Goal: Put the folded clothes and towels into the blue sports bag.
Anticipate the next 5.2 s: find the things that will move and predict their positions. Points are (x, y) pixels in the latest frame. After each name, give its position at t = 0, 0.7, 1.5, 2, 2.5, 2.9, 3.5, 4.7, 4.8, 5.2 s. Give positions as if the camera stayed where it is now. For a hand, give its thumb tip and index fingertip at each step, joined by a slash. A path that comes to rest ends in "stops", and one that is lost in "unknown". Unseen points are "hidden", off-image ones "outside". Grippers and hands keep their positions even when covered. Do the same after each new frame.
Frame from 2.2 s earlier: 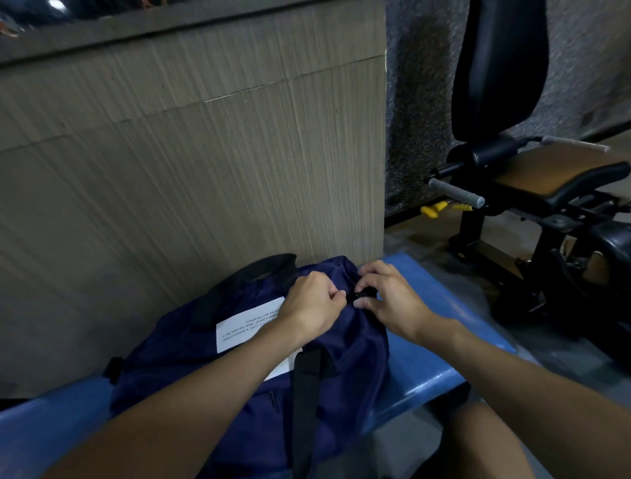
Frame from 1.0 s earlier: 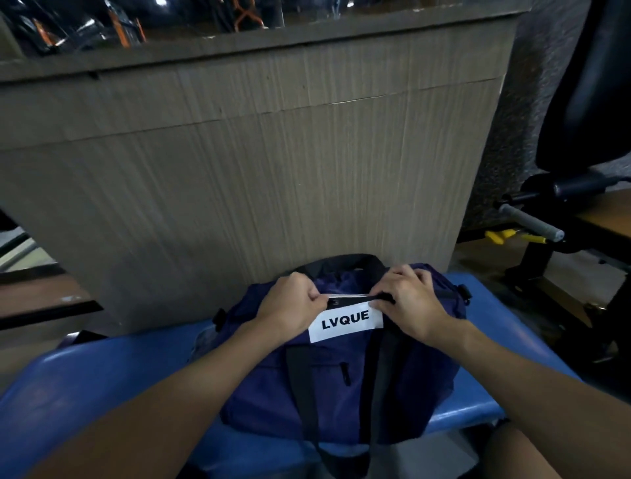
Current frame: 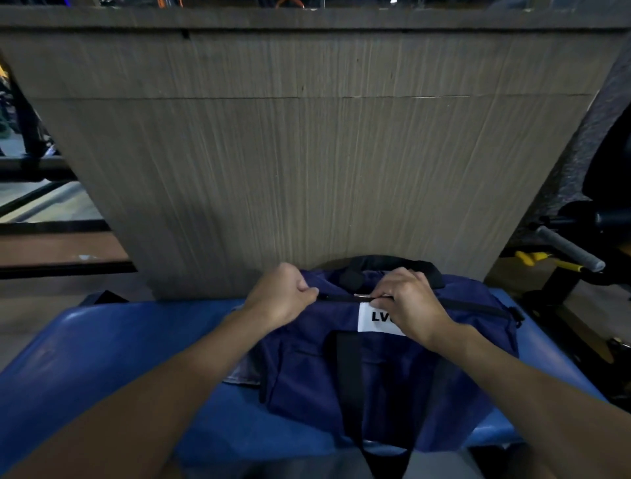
navy blue sports bag: (385, 356) (384, 355) (382, 347) (380, 343) (386, 339) (384, 341) (390, 352) (391, 357) (391, 359) (379, 351)
left hand: (315, 288)/(303, 304) (261, 290)/(250, 316) (268, 391)/(268, 377) (279, 373)/(269, 366) (277, 370)/(274, 377) (266, 364)/(261, 376) (273, 380)/(267, 389) (260, 343)/(254, 348) (256, 338)/(251, 343) (260, 321)/(255, 325)
right hand: (370, 297)/(370, 298) (332, 301)/(329, 294) (286, 407)/(281, 381) (293, 378)/(293, 360) (297, 376)/(294, 358) (283, 367)/(297, 361) (305, 405)/(305, 396) (279, 373)/(286, 374) (282, 380)/(290, 383) (277, 348)/(283, 343)

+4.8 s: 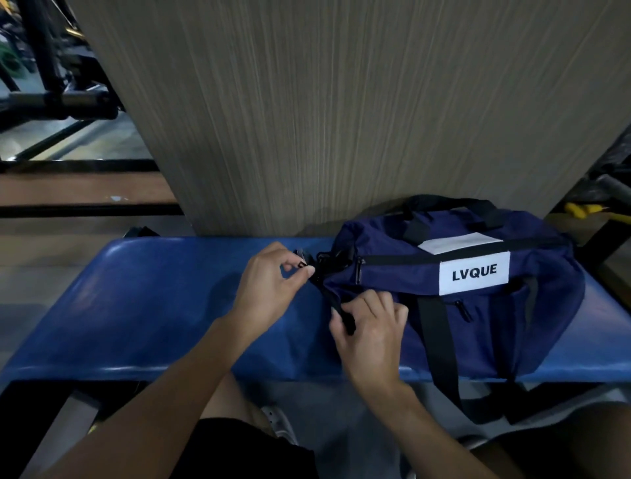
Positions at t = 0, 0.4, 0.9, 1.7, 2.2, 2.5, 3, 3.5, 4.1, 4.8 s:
navy blue sports bag: (456, 291) (442, 284) (426, 281) (417, 278) (423, 282) (429, 281) (438, 284) (454, 279) (458, 295) (383, 245)
left hand: (311, 267)/(306, 271) (314, 251)/(309, 255) (319, 236)/(316, 240) (326, 235)/(321, 242) (319, 243)/(315, 249) (313, 246)/(309, 252) (313, 263)/(305, 266) (366, 247)/(367, 243) (402, 252)/(388, 250) (308, 171)/(305, 168)
right hand: (338, 308)/(346, 310) (330, 279)/(337, 274) (339, 271)/(332, 249) (354, 249)/(360, 249) (361, 257)/(369, 257) (360, 255)/(367, 257) (349, 259)/(355, 261) (404, 262)/(394, 260) (527, 243)/(517, 237) (480, 168)/(477, 167)

